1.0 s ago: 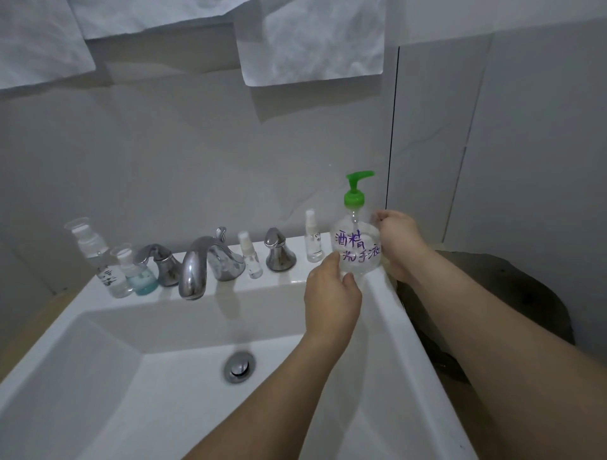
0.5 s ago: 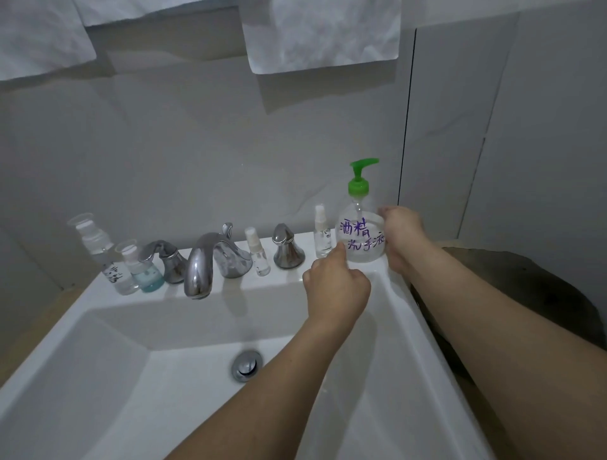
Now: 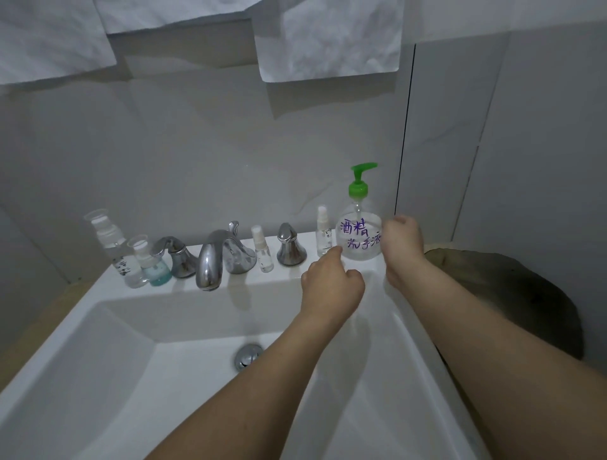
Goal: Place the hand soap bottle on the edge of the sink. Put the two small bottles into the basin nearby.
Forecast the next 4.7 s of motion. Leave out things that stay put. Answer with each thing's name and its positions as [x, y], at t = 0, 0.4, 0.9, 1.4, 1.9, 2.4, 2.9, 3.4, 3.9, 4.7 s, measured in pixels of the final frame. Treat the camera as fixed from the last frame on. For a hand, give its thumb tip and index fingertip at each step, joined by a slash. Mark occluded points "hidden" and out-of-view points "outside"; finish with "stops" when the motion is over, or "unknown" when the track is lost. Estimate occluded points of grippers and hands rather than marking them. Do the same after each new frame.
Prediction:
small clear spray bottle: [262, 249] [262, 249] [263, 257] [264, 236] [398, 222] [461, 289] [462, 294] [460, 288] stops
small clear spray bottle: [323, 231] [323, 231] [319, 237] [321, 232] [435, 224] [495, 277] [480, 286] stops
left hand: [345, 271]/[341, 248] [298, 266]/[293, 271] [247, 231]/[259, 222] [242, 205]/[258, 200] [379, 174]/[386, 174] [452, 266]/[453, 260] [454, 270]/[453, 258] [454, 243]/[442, 226] [320, 194]/[313, 170] [77, 243]/[68, 229]
right hand: [387, 227]/[382, 220] [343, 214]/[342, 195] [325, 217]/[317, 206] [330, 204]/[321, 197] [442, 183]/[432, 184] [499, 244]/[491, 242] [482, 259]/[477, 249] [486, 245]/[482, 218] [365, 193]/[363, 158] [118, 235]/[124, 209]

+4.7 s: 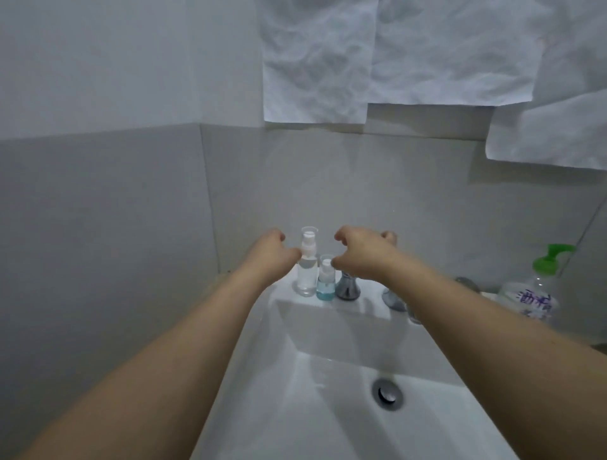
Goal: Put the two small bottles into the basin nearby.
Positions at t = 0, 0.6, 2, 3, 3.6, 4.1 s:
tall clear pump bottle: [307, 263] [301, 264] outside outside outside outside
short bottle of blue liquid: [326, 280] [323, 279] outside outside outside outside
left hand: [298, 252]/[281, 237] [302, 253]/[295, 254] outside outside outside outside
right hand: [337, 254]/[335, 233] [323, 264]/[329, 260] outside outside outside outside

